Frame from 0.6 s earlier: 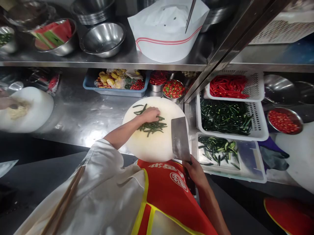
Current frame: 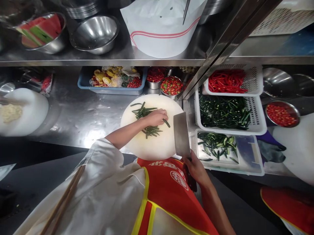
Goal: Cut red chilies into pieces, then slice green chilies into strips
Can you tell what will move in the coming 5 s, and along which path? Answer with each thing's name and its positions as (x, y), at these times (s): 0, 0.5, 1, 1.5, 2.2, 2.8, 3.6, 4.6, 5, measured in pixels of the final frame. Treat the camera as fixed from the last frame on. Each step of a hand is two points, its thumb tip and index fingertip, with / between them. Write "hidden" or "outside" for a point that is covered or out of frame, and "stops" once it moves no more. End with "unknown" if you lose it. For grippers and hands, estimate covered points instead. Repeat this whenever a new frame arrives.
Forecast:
steel cleaver: (183, 139) (182, 135) (176, 127) (180, 132) (178, 135) (182, 135) (181, 133) (176, 137) (178, 137)
left hand: (162, 123)/(166, 123) (169, 122)/(170, 124) (169, 121)/(169, 125) (167, 120)/(167, 123) (157, 109)/(159, 110) (169, 123)/(168, 126) (168, 122)/(168, 125) (159, 107)/(160, 106) (163, 119)/(166, 122)
right hand: (183, 156)/(183, 154) (186, 151)/(185, 152) (183, 144)/(182, 145) (185, 148)/(186, 150) (184, 152)/(183, 154) (189, 153)/(189, 156) (186, 150)/(187, 153) (184, 155)/(181, 155) (184, 154)/(185, 158)

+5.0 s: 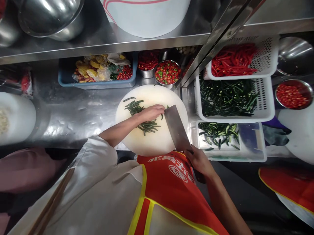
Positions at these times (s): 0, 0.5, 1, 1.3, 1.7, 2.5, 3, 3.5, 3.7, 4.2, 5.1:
steel cleaver: (178, 132) (177, 129) (178, 129) (174, 124) (176, 121) (178, 131) (171, 121) (173, 134) (175, 131) (175, 128) (173, 122)
left hand: (160, 114)/(163, 117) (159, 113)/(163, 114) (163, 115)/(163, 118) (163, 116)/(162, 119) (156, 109)/(158, 111) (161, 117)/(161, 120) (161, 116)/(161, 119) (150, 114)/(151, 114) (148, 117)/(149, 117) (162, 116)/(164, 118) (159, 114)/(160, 117)
right hand: (185, 150)/(186, 154) (183, 147)/(183, 149) (187, 148)/(186, 150) (181, 142)/(181, 144) (180, 141)/(180, 143) (186, 150)/(188, 155) (176, 140)/(175, 141) (182, 153)/(182, 157) (183, 150)/(181, 151) (181, 146)/(181, 150) (182, 141)/(182, 144)

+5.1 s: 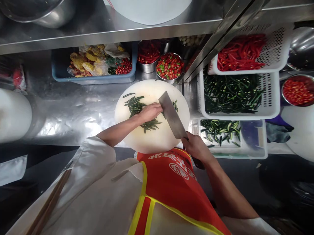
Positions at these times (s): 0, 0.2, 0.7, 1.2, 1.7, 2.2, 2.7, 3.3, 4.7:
steel cleaver: (174, 119) (177, 123) (173, 125) (174, 123) (178, 123) (179, 124) (176, 114) (178, 125) (178, 126)
left hand: (160, 111)/(160, 114) (161, 112)/(160, 115) (151, 115)/(152, 116) (154, 117)/(154, 118) (160, 113)/(163, 114) (162, 113)/(163, 116) (156, 109)/(157, 111) (162, 115)/(161, 117) (156, 109)/(157, 110)
right hand: (184, 138)/(184, 141) (184, 140)/(184, 142) (184, 143)/(184, 146) (183, 142)/(184, 146) (185, 142)/(187, 147) (193, 143)/(194, 147) (183, 134)/(184, 139) (189, 143)/(189, 146) (188, 144)/(184, 146)

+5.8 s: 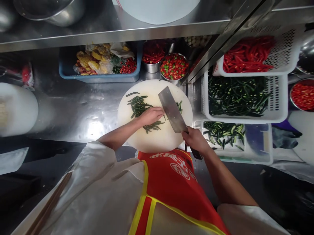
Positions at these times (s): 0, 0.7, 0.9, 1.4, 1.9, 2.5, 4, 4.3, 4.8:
steel cleaver: (174, 114) (180, 123) (178, 123) (179, 125) (179, 125) (180, 123) (179, 127) (174, 116) (180, 129)
left hand: (163, 115)/(163, 118) (165, 116)/(167, 116) (162, 116)/(163, 117) (164, 115)/(163, 118) (164, 114)/(162, 116) (157, 119)/(155, 120) (162, 115)/(162, 118) (161, 115)/(161, 118) (153, 124)/(154, 125)
right hand: (184, 133)/(184, 137) (190, 142)/(190, 147) (188, 142)/(189, 147) (188, 143)/(186, 145) (191, 143)/(189, 145) (193, 142)/(193, 147) (188, 144)/(186, 147) (182, 136)/(182, 141) (188, 149)/(188, 155)

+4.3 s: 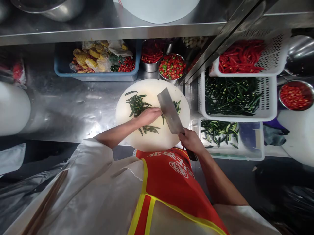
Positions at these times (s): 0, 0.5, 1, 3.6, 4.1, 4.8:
steel cleaver: (172, 115) (178, 127) (181, 129) hidden hidden (193, 129)
left hand: (159, 115)/(160, 117) (152, 123)/(152, 124) (157, 122)/(157, 124) (148, 107)/(149, 107) (155, 113)/(156, 114) (150, 103)/(149, 102)
right hand: (180, 134)/(180, 139) (186, 147)/(186, 153) (188, 149)/(191, 156) unknown

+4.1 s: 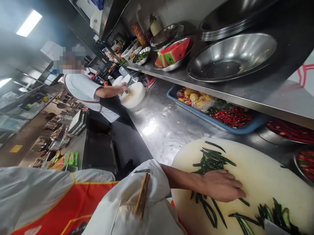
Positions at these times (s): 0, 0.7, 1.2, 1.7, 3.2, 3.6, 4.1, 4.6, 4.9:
left hand: (235, 197)/(235, 198) (242, 185)/(239, 181) (243, 210)/(238, 204) (253, 210)/(257, 212) (240, 224)/(244, 232) (247, 231)/(243, 233) (226, 207)/(225, 210) (239, 221)/(240, 225) (241, 222)/(241, 226)

